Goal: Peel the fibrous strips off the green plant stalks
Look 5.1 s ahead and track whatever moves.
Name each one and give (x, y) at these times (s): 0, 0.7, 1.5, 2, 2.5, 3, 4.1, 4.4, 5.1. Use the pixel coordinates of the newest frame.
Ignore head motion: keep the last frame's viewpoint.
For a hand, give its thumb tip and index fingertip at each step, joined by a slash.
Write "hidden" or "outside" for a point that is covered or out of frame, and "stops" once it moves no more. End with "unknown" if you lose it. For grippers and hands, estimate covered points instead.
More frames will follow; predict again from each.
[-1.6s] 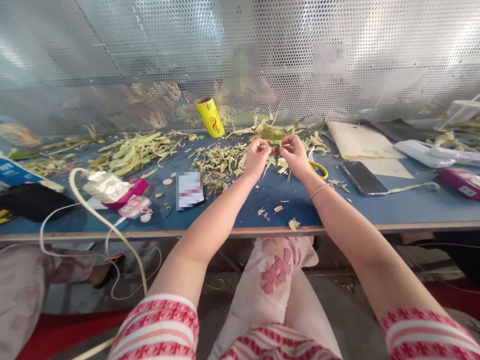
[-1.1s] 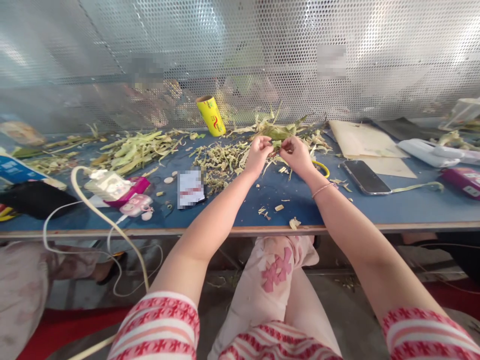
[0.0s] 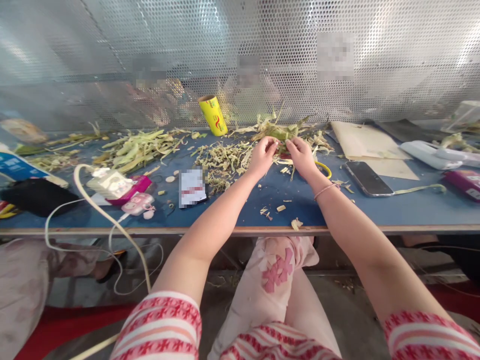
green plant stalk: (281, 146) (279, 147) (265, 150) (270, 158) (271, 157) (273, 156) (279, 154) stops
left hand: (279, 140)/(279, 145) (279, 136)/(276, 143) (263, 140)/(267, 142) unknown
right hand: (282, 139)/(289, 150) (283, 137)/(284, 152) (281, 168)/(280, 170) (281, 157)/(277, 153) (281, 154)/(280, 153) (281, 152)/(282, 150) (277, 146)/(281, 153) (276, 151)/(280, 154) (277, 152)/(282, 151)

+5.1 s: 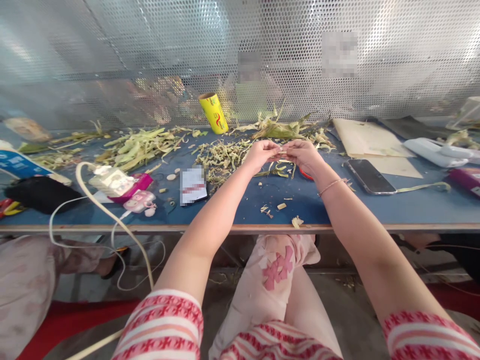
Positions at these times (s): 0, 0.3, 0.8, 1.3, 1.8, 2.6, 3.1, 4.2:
left hand: (282, 149)/(280, 149) (280, 149)/(280, 148) (280, 151)/(280, 150) (278, 149)/(278, 149) (278, 153)/(279, 150) (282, 150)/(278, 148) (280, 151)/(276, 147) (269, 176)/(272, 170)

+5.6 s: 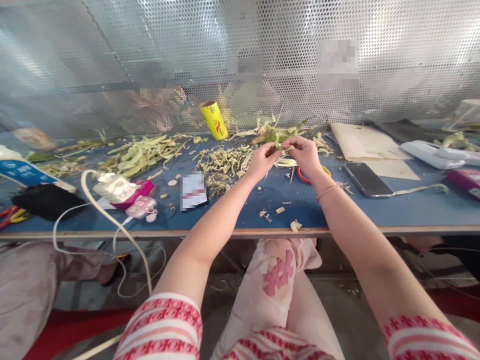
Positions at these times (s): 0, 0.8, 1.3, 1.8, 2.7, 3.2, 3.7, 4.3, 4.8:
green plant stalk: (279, 146) (282, 144) (280, 145) (279, 145) (275, 146) (275, 146) (275, 151) (274, 151) (273, 157)
right hand: (285, 147)/(283, 147) (281, 146)/(283, 150) (281, 149)/(282, 152) (280, 149)/(281, 150) (276, 152)/(287, 146) (280, 150)/(278, 141) (278, 158)/(273, 154) (278, 157)/(274, 153) (278, 158)/(275, 160)

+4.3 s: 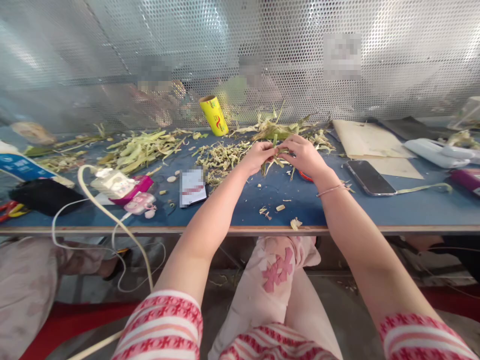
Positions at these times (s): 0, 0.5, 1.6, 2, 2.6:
left hand: (281, 149)/(275, 155) (281, 152)/(271, 157) (273, 154)/(269, 156) stops
right hand: (279, 154)/(275, 150) (279, 154)/(276, 157) (276, 156)/(273, 160) (277, 159)/(274, 162) (275, 155)/(280, 162)

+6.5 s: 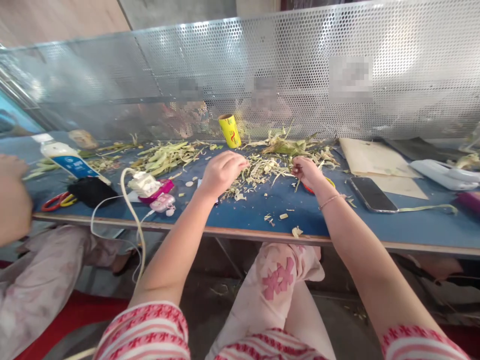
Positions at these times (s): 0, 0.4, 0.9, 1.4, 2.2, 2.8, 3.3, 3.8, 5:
green plant stalk: (292, 167) (291, 167) (290, 164) (275, 167) (285, 166) (280, 169) (279, 171) (282, 164) (286, 166)
left hand: (243, 170)/(245, 169) (246, 183)/(246, 184) (257, 140)/(257, 144) (275, 160)/(276, 163) (242, 144)/(242, 145) (277, 165)/(284, 166) (280, 170)/(283, 174) (279, 164)/(270, 168) (283, 169)/(283, 172)
right hand: (292, 163)/(299, 164) (293, 164)/(298, 165) (289, 165)/(293, 168) (273, 176)/(278, 180) (284, 168)/(291, 170) (281, 171)/(285, 174) (281, 171)/(285, 173) (287, 163)/(295, 165) (288, 156)/(290, 163)

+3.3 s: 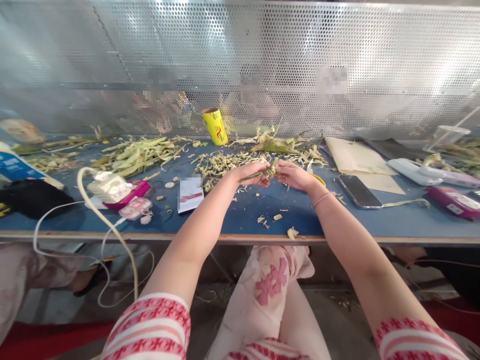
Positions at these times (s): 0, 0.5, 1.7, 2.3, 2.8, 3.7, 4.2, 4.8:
left hand: (272, 168)/(275, 173) (271, 162)/(261, 167) (275, 167)/(274, 170) (274, 171)/(275, 173) (278, 161)/(279, 164) (270, 168)/(272, 170) (270, 169)/(273, 174) (275, 172)/(277, 170)
right hand: (274, 169)/(278, 171) (280, 161)/(288, 163) (279, 154)/(282, 162) (283, 158)/(284, 164) (277, 166)/(275, 171) (273, 173)/(272, 177) (276, 171)/(277, 177) (278, 168)/(278, 174)

